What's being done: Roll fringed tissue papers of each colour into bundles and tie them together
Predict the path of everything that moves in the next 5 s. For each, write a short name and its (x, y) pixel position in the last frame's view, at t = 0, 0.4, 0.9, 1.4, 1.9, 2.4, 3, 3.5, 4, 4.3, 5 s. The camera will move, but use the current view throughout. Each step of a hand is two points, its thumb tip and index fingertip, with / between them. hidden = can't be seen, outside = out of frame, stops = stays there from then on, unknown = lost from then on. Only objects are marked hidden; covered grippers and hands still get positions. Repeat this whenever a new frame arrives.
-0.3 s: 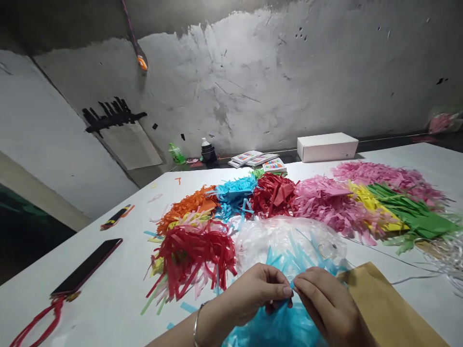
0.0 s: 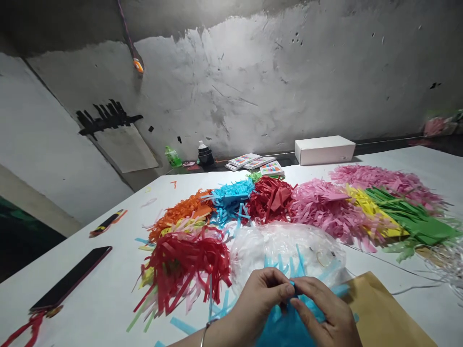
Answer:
light blue fringed tissue tassel: (291, 292) (295, 294) (297, 270) (300, 268) (299, 263) (298, 268) (295, 274) (240, 252) (210, 250) stops
light blue fringed tissue tassel: (279, 333) (279, 333) (279, 333) (279, 333) (279, 333) (279, 333) (279, 333) (279, 333) (249, 346) outside outside
left hand: (299, 289)/(289, 293) (300, 293)/(292, 297) (283, 250)/(288, 251) (291, 246)/(292, 248) (296, 249)/(292, 254) (302, 259)/(295, 262) (288, 262)/(285, 270) (198, 222)/(200, 224) outside outside outside/(250, 339)
right hand: (297, 299)/(290, 288) (298, 295)/(293, 280) (298, 267)/(301, 283) (297, 260)/(301, 275) (298, 259)/(297, 271) (298, 264)/(298, 278) (292, 273)/(299, 287) unknown

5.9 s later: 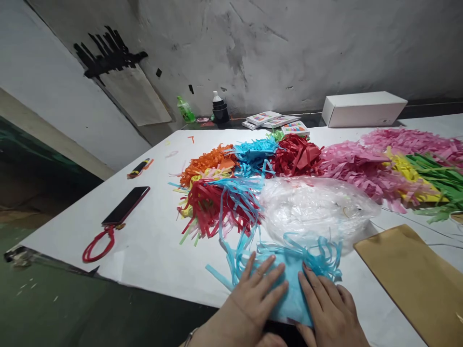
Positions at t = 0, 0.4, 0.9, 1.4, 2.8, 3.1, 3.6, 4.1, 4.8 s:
light blue fringed tissue tassel: (292, 284) (302, 283) (293, 282) (292, 277) (289, 270) (290, 272) (292, 272) (287, 272) (296, 277)
left hand: (287, 343)/(289, 281) (283, 309)/(294, 285) (277, 303)/(291, 293) (278, 276)/(283, 283) (281, 283)/(290, 288) (273, 270)/(276, 280) (273, 264)/(272, 272) (274, 265)/(272, 272) (277, 274)/(286, 278)
right hand: (298, 307)/(297, 275) (336, 297)/(345, 268) (317, 308)/(294, 296) (307, 282)/(302, 282) (303, 289)/(291, 284) (310, 276)/(306, 284) (311, 267)/(313, 281) (306, 278)/(295, 270) (318, 278)/(310, 274)

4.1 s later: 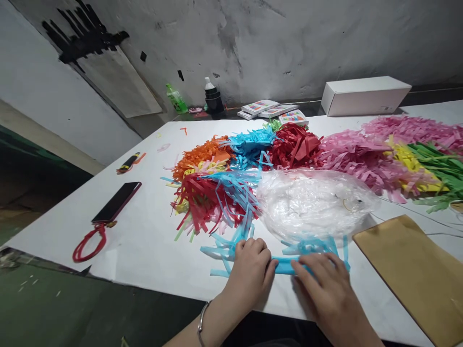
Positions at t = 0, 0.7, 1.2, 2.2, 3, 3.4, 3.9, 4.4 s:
light blue fringed tissue tassel: (285, 266) (294, 272) (299, 274) (291, 280) (284, 281) (288, 284) (289, 285) (298, 284)
left hand: (271, 259)/(270, 266) (275, 269)/(284, 273) (274, 270)/(284, 276) (272, 274)/(270, 280) (280, 280)/(281, 282) (275, 278)/(279, 285) (281, 282)/(280, 291) (304, 290)/(299, 292)
right hand: (304, 272)/(294, 264) (317, 272)/(308, 268) (379, 281)/(372, 246) (312, 276)/(309, 281) (295, 283)/(289, 297) (310, 287)/(298, 290) (304, 290)/(291, 293) (319, 295)/(299, 286)

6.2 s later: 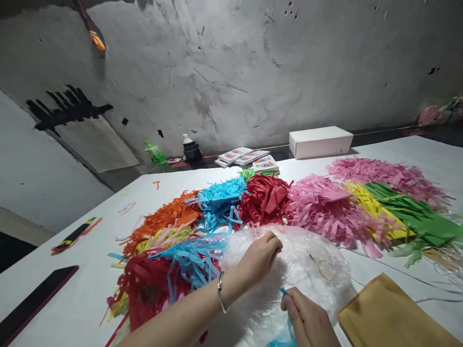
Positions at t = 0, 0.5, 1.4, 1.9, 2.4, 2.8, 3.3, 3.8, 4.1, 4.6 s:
light blue fringed tissue tassel: (289, 313) (279, 343) outside outside (178, 324) hidden hidden hidden hidden hidden
stack of orange fringed tissue papers: (163, 220) (163, 220) (163, 220) (163, 220) (163, 220) (154, 227) (150, 200) (50, 296) outside outside
left hand: (276, 253)/(282, 256) (279, 308)/(276, 298) (277, 329)/(273, 326) outside (157, 282)/(172, 272) (195, 218)/(193, 211) (132, 171)/(135, 170) (3, 180)/(45, 194) unknown
right hand: (291, 291)/(286, 310) (283, 314)/(276, 332) (277, 329)/outside unknown

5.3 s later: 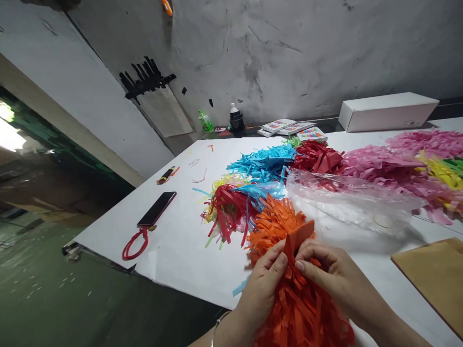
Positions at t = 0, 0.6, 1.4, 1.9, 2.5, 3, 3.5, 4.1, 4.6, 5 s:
left hand: (287, 254)/(292, 239) (287, 253)/(294, 239) (296, 265)/(291, 266) (295, 267)/(291, 267) (299, 264)/(292, 272) (296, 263)/(294, 277) (302, 268)/(296, 282) (302, 270)/(296, 286) (296, 268)/(294, 282) (297, 273)/(297, 285)
right hand: (294, 261)/(299, 275) (311, 269)/(303, 279) (307, 262)/(307, 282) (304, 266)/(309, 284) (301, 267)/(300, 277) (300, 271)/(301, 281) (303, 274)/(304, 282) (305, 275)/(308, 284) (320, 258)/(322, 268) (315, 254)/(304, 242)

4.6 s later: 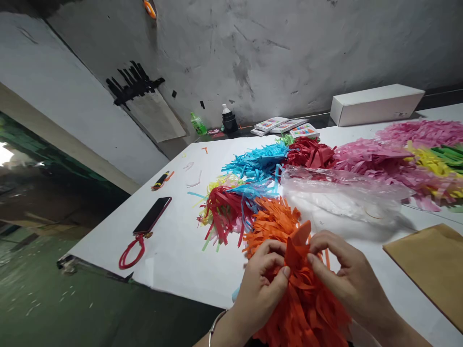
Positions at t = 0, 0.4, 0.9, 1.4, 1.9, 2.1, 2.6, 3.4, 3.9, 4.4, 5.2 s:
light blue fringed tissue tassel: hidden hidden hidden hidden (247, 218) (247, 218) (247, 218) (257, 234) (242, 233) stops
stack of orange fringed tissue papers: (293, 273) (292, 271) (292, 269) (290, 254) (235, 187) (218, 153) (223, 168) stops
single orange fringed tissue sheet: hidden hidden hidden hidden (316, 166) (309, 174) (278, 187) (357, 235) (341, 278) (360, 283) (311, 266)
left hand: (289, 265)/(287, 279) (290, 270)/(290, 282) (288, 252)/(293, 248) (279, 244)/(289, 244) (186, 143)/(188, 148) (180, 124)/(181, 130) (259, 185)/(251, 162) (268, 242)/(272, 237) (348, 265)/(330, 260) (381, 322)/(376, 324) (314, 300)/(320, 279)
right hand: (311, 254)/(313, 264) (306, 250)/(295, 240) (305, 234)/(296, 234) (326, 229)/(313, 235) (342, 160)/(328, 157) (338, 170)/(325, 163) (302, 178)/(283, 173) (407, 237)/(393, 217) (381, 274)/(355, 260) (409, 258)/(385, 243) (360, 297)/(347, 280)

